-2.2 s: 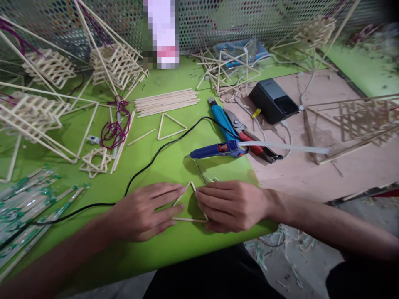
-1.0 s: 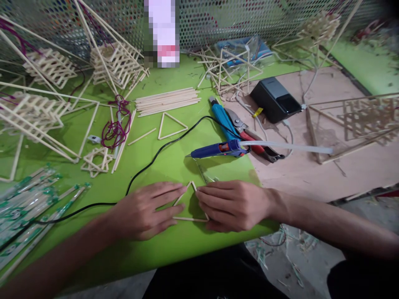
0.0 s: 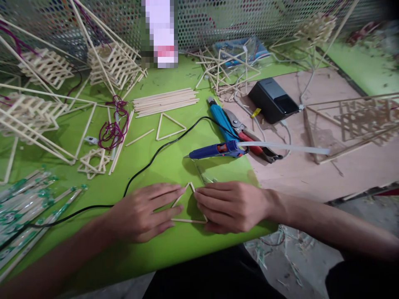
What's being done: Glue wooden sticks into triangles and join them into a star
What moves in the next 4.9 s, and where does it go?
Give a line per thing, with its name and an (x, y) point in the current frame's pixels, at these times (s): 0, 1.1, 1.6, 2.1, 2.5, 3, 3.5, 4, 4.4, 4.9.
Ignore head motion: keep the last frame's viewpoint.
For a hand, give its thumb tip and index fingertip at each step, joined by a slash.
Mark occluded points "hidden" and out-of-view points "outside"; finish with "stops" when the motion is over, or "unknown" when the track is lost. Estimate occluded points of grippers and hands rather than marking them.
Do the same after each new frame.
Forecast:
left hand: (172, 220)/(182, 208) (172, 220)/(181, 208) (171, 221)/(181, 208) (171, 221)/(182, 208) (172, 220)/(183, 207) (172, 220)/(181, 208) (171, 221)/(181, 208) (172, 220)/(180, 208) (172, 219)/(177, 216) (171, 217)/(176, 215)
right hand: (206, 228)/(202, 208) (206, 229)/(203, 209) (206, 229)/(202, 210) (206, 229)/(203, 209) (206, 228)/(202, 209) (206, 230)/(204, 209) (202, 229)/(191, 197) (206, 236)/(197, 209) (205, 235)/(200, 213) (223, 214)/(209, 199)

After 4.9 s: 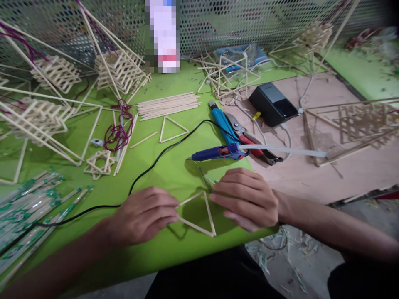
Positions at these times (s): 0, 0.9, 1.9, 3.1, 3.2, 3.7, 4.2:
wooden stick triangle: (198, 213) (185, 192) (183, 194) (182, 191) stops
blue hot glue gun: (219, 152) (219, 152) (219, 152) (229, 144) (227, 149) (228, 156) (224, 158)
left hand: (175, 217)/(179, 215) (166, 193)/(166, 185) (169, 199)/(173, 198) (177, 213)/(184, 194) (178, 217)/(187, 198) (171, 205)/(177, 197) (169, 202)/(177, 197)
right hand: (225, 214)/(212, 200) (222, 187)/(210, 181) (241, 166)/(252, 175) (220, 151)/(223, 145) (217, 154)/(224, 150) (216, 154)/(229, 157) (213, 157)/(224, 158)

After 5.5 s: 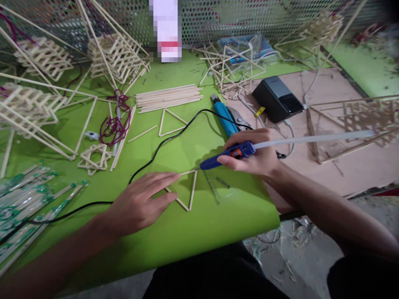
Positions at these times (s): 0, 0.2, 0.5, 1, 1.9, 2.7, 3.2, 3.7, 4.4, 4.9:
blue hot glue gun: (227, 156) (228, 156) (226, 158) (226, 157) (232, 162) (233, 156) stops
left hand: (170, 198)/(178, 195) (169, 197)/(177, 194) (169, 198)/(177, 195) (168, 197)/(177, 195) (168, 197)/(176, 195) (170, 210)/(182, 205) (163, 198)/(173, 194) (167, 199)/(176, 192) (164, 199)/(179, 193) (160, 199)/(172, 193)
right hand: (215, 159)/(226, 156) (216, 160)/(228, 157) (214, 162)/(225, 157) (214, 163)/(226, 157) (221, 170)/(228, 160) (223, 162)/(227, 155) stops

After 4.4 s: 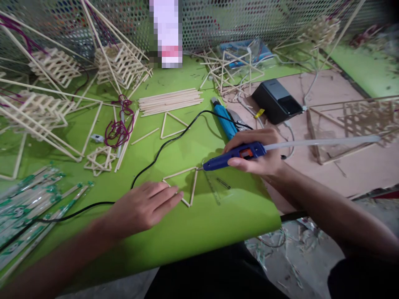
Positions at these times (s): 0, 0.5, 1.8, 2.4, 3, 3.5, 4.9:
wooden stick triangle: (184, 184) (180, 187) (170, 183) stops
blue hot glue gun: (233, 157) (232, 157) (229, 160) (225, 161) (224, 167) (223, 170) (224, 175)
left hand: (166, 199)/(181, 193) (162, 199)/(174, 193) (171, 193)/(175, 169) (173, 194)/(177, 172) stops
right hand: (223, 162)/(226, 154) (223, 161)/(228, 155) (219, 173)/(224, 157) (214, 171)/(220, 161) (215, 178)/(219, 164) (214, 183)/(218, 167) (213, 190)/(218, 170)

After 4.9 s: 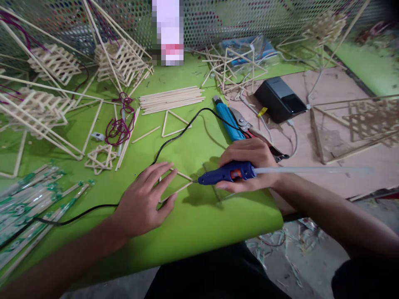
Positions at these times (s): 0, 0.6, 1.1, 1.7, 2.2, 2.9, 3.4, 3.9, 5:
wooden stick triangle: (171, 183) (171, 183) (171, 183) (171, 181) (177, 181) (180, 184) (182, 187) stops
blue hot glue gun: (226, 174) (226, 175) (226, 174) (230, 168) (232, 163) (233, 158) (235, 155) (231, 159) (229, 161)
left hand: (174, 193)/(179, 171) (173, 193)/(178, 171) (174, 193)/(179, 172) (172, 194)/(177, 190) (161, 199)/(173, 191) (160, 190)/(171, 188) (164, 196)/(174, 196) stops
right hand: (215, 190)/(220, 170) (215, 191)/(220, 170) (216, 190)/(219, 170) (217, 181)/(221, 163) (220, 174)/(224, 160) (220, 164)/(229, 156) (222, 154)/(234, 151) (220, 163)/(230, 155) (219, 167)/(228, 158)

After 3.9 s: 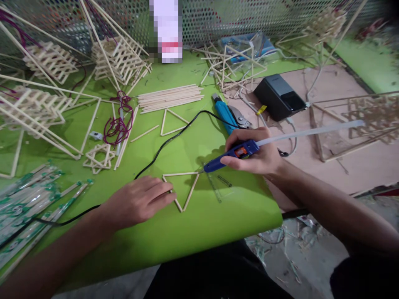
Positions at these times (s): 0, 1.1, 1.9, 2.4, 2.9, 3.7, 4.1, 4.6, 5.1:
wooden stick triangle: (172, 123) (172, 123) (172, 123) (172, 123) (172, 123) (172, 123) (172, 123) (172, 123) (159, 122)
blue hot glue gun: (231, 157) (229, 159) (230, 159) (230, 158) (229, 145) (219, 140) stops
left hand: (165, 197)/(174, 195) (164, 196)/(174, 195) (164, 197)/(173, 195) (164, 197)/(174, 195) (164, 197)/(173, 196) (163, 197)/(175, 194) (165, 164)/(169, 161) (167, 134)/(165, 133) (141, 131)/(140, 130)
right hand: (219, 161)/(229, 154) (219, 165)/(228, 156) (219, 166)/(228, 156) (219, 167)/(226, 154) (220, 153)/(228, 141) (216, 152)/(219, 134) (215, 152)/(220, 132) (216, 154)/(222, 128) (216, 156)/(221, 126)

